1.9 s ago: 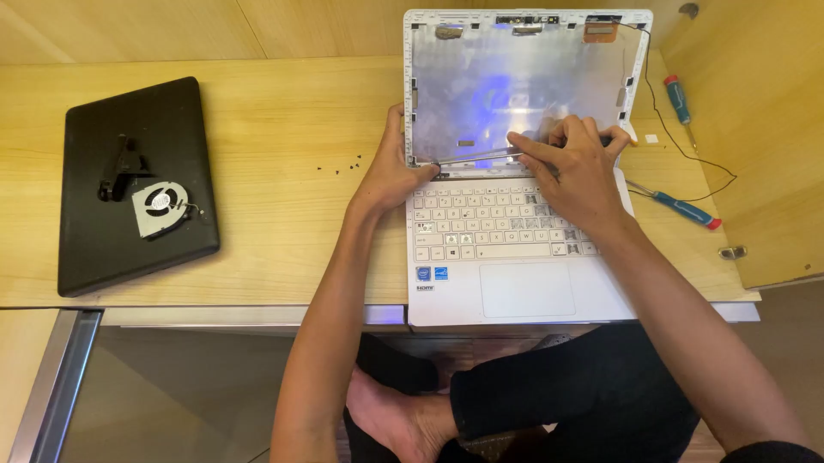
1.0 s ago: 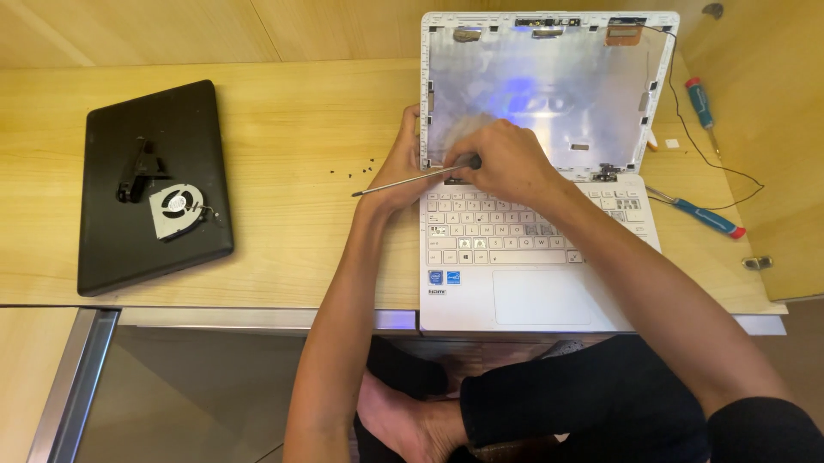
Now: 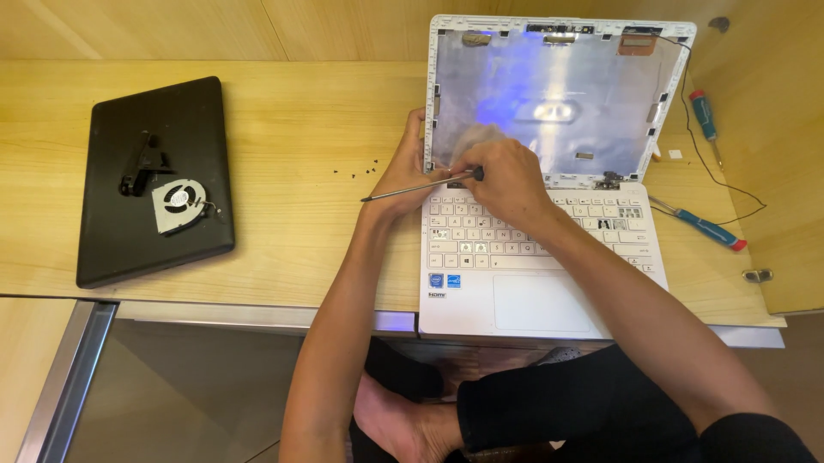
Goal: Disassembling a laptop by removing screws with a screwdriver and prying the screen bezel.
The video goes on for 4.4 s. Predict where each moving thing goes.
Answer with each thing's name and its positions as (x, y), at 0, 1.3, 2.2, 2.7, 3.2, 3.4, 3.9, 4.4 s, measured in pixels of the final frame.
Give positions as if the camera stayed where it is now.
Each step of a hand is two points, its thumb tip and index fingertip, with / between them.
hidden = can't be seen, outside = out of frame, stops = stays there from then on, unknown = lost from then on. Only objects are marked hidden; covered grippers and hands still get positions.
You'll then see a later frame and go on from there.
long black-handled screwdriver: (430, 184) (424, 151) (437, 145) (432, 140) (556, 226) (526, 251) (510, 245) (506, 240)
right hand: (464, 177)/(457, 172) (456, 174)/(453, 169) (462, 172)/(455, 166) (459, 173)/(457, 164) (581, 267)/(571, 223) (547, 287)/(536, 259) (530, 277)/(520, 253) (535, 282)/(517, 252)

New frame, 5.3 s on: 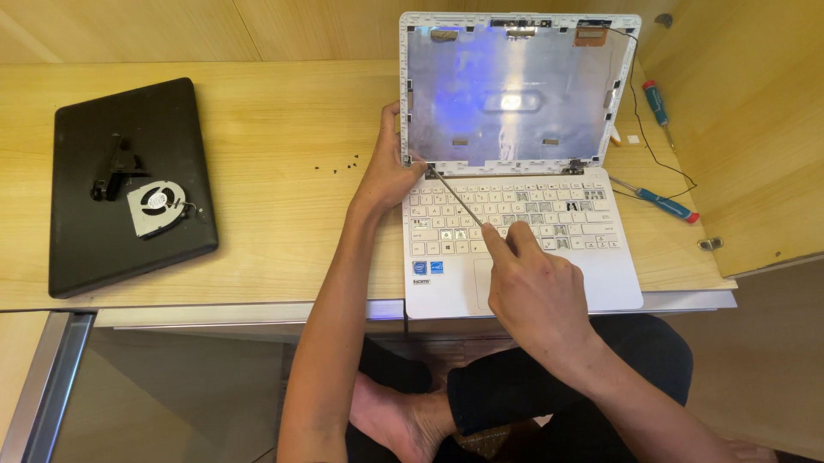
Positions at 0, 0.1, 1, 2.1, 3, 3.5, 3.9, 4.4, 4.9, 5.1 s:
right hand: (509, 258)/(486, 229) (509, 259)/(486, 230) (507, 256)/(486, 228) (507, 228)/(498, 243) (522, 242)/(505, 254) (537, 214)/(501, 235) (512, 234)/(486, 250) (509, 233)/(494, 244) (516, 229)/(509, 226) (511, 222)/(505, 233)

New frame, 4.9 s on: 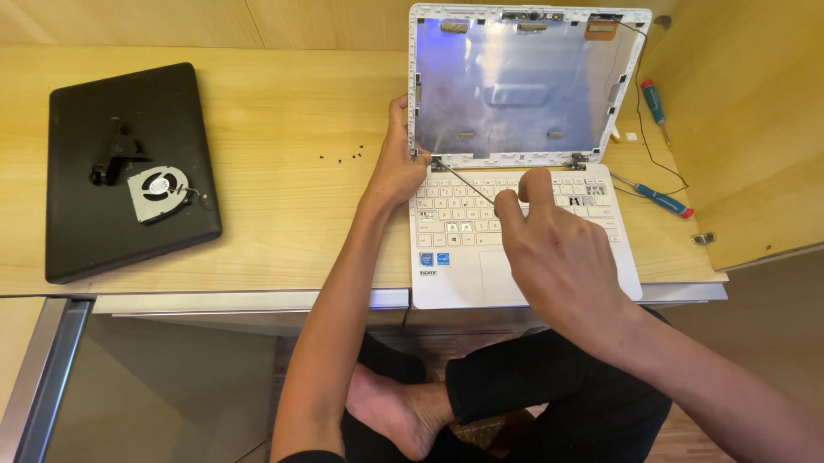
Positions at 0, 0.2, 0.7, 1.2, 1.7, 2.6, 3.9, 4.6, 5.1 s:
long black-handled screwdriver: (487, 198) (484, 199) (488, 195) (474, 197) (477, 194) (466, 177) (462, 174) (633, 86) (615, 73)
white laptop with exposed lid: (510, 168) (509, 167) (508, 166) (508, 168) (507, 168) (508, 167) (506, 164) (506, 166) (493, 164)
left hand: (422, 159)/(422, 99) (421, 160)/(420, 101) (421, 160)/(419, 101) (421, 157)/(420, 101) (420, 156)/(417, 100) (419, 156)/(419, 99) (416, 154)/(422, 100) (415, 155)/(407, 87) (358, 108)/(341, 74)
right hand: (527, 220)/(520, 217) (523, 213)/(516, 223) (537, 215)/(533, 228) (531, 236)/(507, 233) (533, 223)/(510, 205) (527, 205)/(507, 208) (523, 191)/(517, 216) (611, 136)/(622, 148) (612, 118)/(624, 132)

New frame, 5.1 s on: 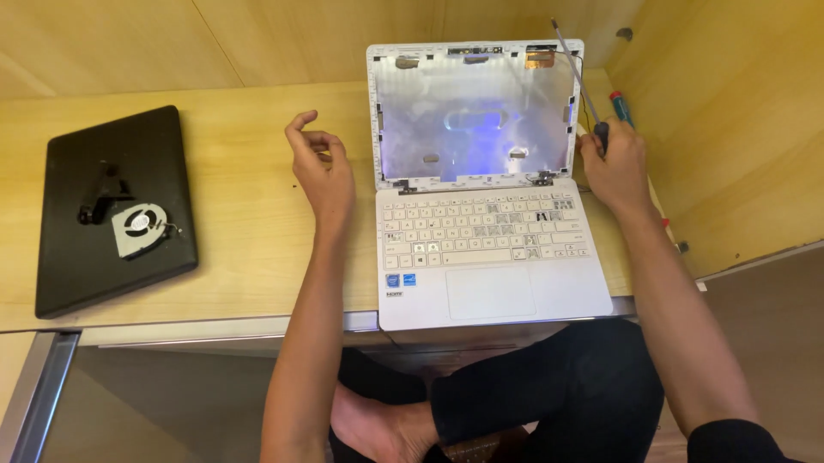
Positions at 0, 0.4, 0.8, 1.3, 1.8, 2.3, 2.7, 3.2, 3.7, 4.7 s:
left hand: (332, 144)/(313, 115) (306, 149)/(290, 124) (286, 180)/(298, 174) (311, 189)/(310, 187) (314, 188)/(311, 185) (312, 187)/(310, 186) (508, 195)/(499, 188) (539, 179)/(540, 182) (539, 175)/(541, 173) (530, 174)/(540, 171)
right hand: (587, 136)/(600, 149) (578, 144)/(597, 151) (572, 148)/(593, 159) (565, 163)/(586, 160) (557, 173)/(586, 163) (557, 172)/(586, 160) (561, 175)/(589, 164) (563, 168)/(588, 160) (567, 167)/(582, 164) (575, 162)/(586, 159)

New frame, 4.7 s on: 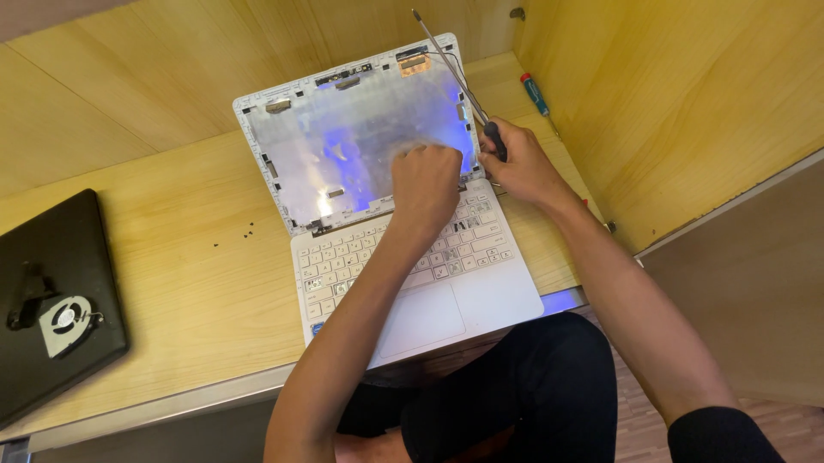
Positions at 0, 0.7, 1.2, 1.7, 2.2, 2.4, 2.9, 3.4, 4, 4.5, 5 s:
long black-handled screwdriver: (465, 89) (460, 96) (461, 95) (460, 95) (468, 86) (468, 88) (467, 87) (474, 90) (526, 103) (525, 244) (520, 249)
left hand: (437, 180)/(447, 175) (453, 179)/(454, 172) (444, 172)/(446, 171) (442, 170)/(446, 168) (451, 180)/(451, 179) (450, 179)/(454, 175) (436, 161)/(442, 135) (369, 45)/(360, 44) (392, 43)/(366, 72) stops
right hand: (483, 155)/(491, 151) (480, 156)/(490, 152) (480, 155)/(490, 151) (481, 157)/(489, 152) (478, 158)/(492, 151) (479, 158)/(493, 150) (481, 161)/(498, 153) (478, 164)/(506, 151) (548, 154)/(538, 164) (550, 271)/(535, 248) (542, 274)/(530, 254)

